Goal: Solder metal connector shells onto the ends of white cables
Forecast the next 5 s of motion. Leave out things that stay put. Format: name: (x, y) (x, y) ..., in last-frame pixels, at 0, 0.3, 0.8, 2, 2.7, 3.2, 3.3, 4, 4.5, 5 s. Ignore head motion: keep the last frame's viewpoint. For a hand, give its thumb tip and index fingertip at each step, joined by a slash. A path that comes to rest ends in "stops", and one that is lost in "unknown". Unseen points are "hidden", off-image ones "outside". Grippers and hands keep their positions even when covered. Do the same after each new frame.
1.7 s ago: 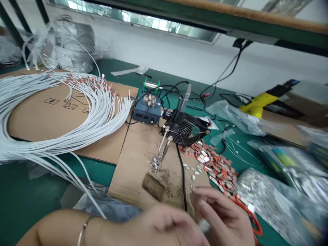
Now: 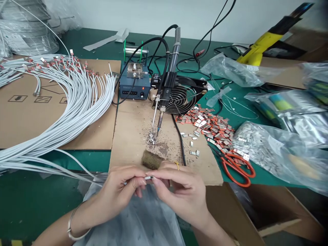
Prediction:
white cable: (148, 178) (150, 187) (147, 177) (150, 175) (152, 179) (150, 179) (150, 180) (151, 181) (152, 176) (141, 172)
left hand: (145, 177)/(147, 189) (147, 185)/(147, 198) (143, 176)/(141, 184) (156, 183)/(146, 188) (159, 186)/(148, 192) (151, 181)/(144, 188) (150, 182)/(145, 189) (150, 183)/(146, 191) (152, 180)/(147, 187) (145, 173)/(141, 177)
right hand: (152, 178)/(143, 177) (150, 182)/(143, 189) (150, 177)/(150, 181) (151, 172)/(158, 182) (153, 176)/(156, 184) (151, 180)/(151, 179) (151, 178)/(152, 183) (150, 177)/(160, 188) (154, 176)/(157, 179) (172, 165)/(170, 150)

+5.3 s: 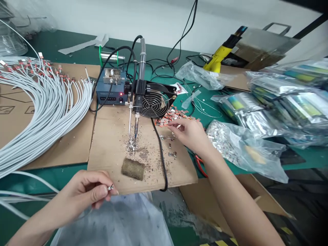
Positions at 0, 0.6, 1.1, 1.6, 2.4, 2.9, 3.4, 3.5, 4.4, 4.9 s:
white cable: (109, 188) (119, 164) (104, 164) stops
metal connector with orange insert: hidden (159, 124) (138, 141) stops
left hand: (110, 186)/(114, 195) (121, 166)/(120, 172) (132, 144)/(131, 147) (134, 144)/(132, 146) (134, 144)/(132, 147) stops
right hand: (172, 125)/(168, 126) (160, 127)/(158, 127) (134, 143)/(137, 140) stops

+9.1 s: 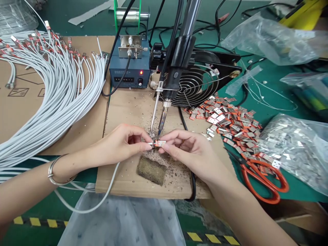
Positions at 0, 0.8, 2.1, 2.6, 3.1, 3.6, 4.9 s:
white cable: (117, 167) (118, 168) (117, 168) (117, 169) (119, 170) (160, 198) hidden
metal connector with orange insert: (161, 143) (161, 142) (161, 143) (161, 143) (161, 146) (175, 195) hidden
left hand: (153, 146)/(152, 148) (153, 144)/(154, 147) (152, 144)/(154, 148) (153, 144)/(154, 147) (153, 148)/(152, 154) (165, 208)/(150, 210) unknown
right hand: (158, 146)/(159, 143) (159, 143)/(160, 141) (159, 144)/(161, 141) (161, 145)/(161, 142) (160, 148)/(162, 145) (177, 198)/(175, 191) (200, 187)/(193, 177)

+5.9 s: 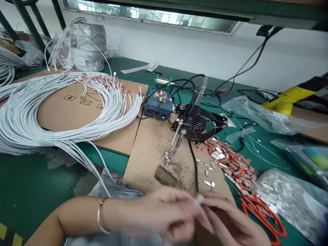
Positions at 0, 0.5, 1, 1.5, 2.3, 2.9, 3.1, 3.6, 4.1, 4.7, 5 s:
white cable: (199, 200) (162, 222) (168, 238) (169, 243) (164, 228) (165, 230) (165, 231) (153, 221) (158, 199) (184, 194) (183, 197)
left hand: (198, 202)/(211, 239) (165, 229)/(162, 233) outside/(163, 240) outside (171, 236)/(157, 238) (172, 232)/(158, 239) (173, 233)/(153, 243) (158, 218)/(147, 230) (161, 199)/(148, 207) (187, 196)/(177, 201) (186, 200)/(177, 206)

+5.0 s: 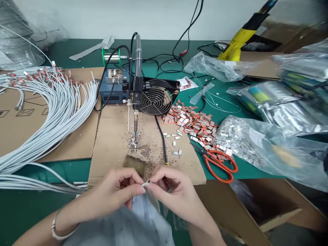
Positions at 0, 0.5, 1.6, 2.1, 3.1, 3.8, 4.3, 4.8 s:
white cable: (145, 184) (123, 174) (107, 160) (110, 160) (111, 160) (112, 158) (111, 159) (106, 160)
metal connector with orange insert: hidden hidden (149, 141) (138, 140) stops
left hand: (146, 187)/(142, 194) (125, 175)/(122, 183) (131, 143)/(131, 144) (132, 141)/(134, 144) (133, 140)/(135, 142) (132, 141)/(135, 143) (132, 142)/(135, 143) (134, 142)/(133, 146)
right hand: (145, 183)/(150, 188) (186, 157)/(183, 151) (143, 142)/(149, 143) (134, 139)/(139, 140) (137, 138)/(140, 140) (137, 137)/(140, 139) (137, 137)/(140, 140) (137, 141)/(138, 140)

